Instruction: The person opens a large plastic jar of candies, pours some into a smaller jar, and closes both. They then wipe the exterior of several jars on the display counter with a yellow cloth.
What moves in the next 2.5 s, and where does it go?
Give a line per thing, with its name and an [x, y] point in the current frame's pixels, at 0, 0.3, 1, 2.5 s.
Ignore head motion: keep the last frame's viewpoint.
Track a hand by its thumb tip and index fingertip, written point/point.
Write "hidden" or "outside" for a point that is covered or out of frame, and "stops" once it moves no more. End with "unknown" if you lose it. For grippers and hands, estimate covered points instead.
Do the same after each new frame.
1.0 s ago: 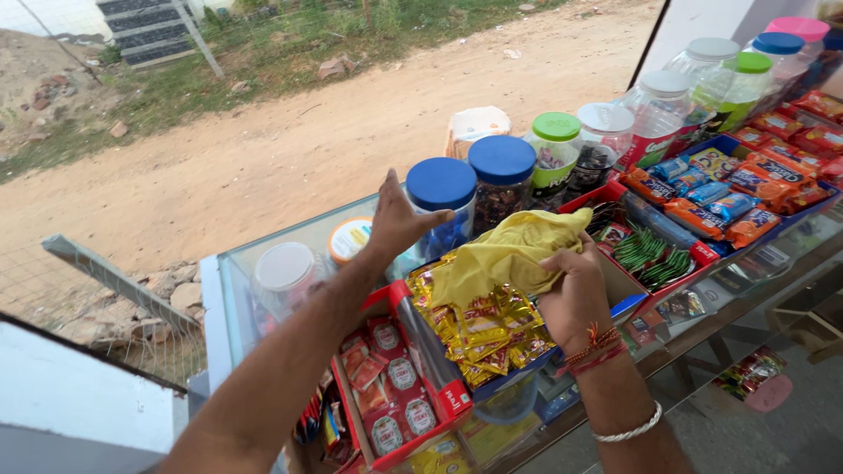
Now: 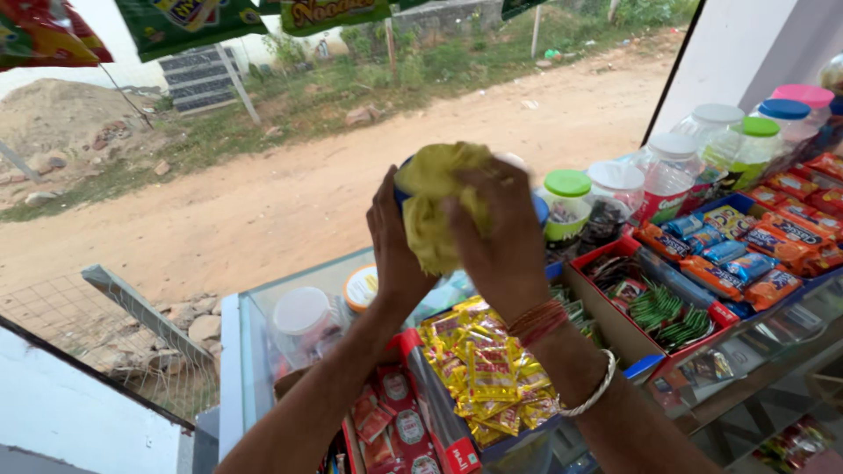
yellow cloth: [441, 198] [423, 167] [426, 234] [697, 223]
clear jar with blue lid and blue contents: [421, 217] hidden hidden [602, 263]
left hand: [459, 231]/[389, 171] [445, 240]/[393, 176] [453, 298]/[353, 219] [628, 244]/[534, 156]
right hand: [455, 199]/[466, 173] [359, 219]/[348, 167] [329, 243]/[350, 181] [762, 208]/[762, 154]

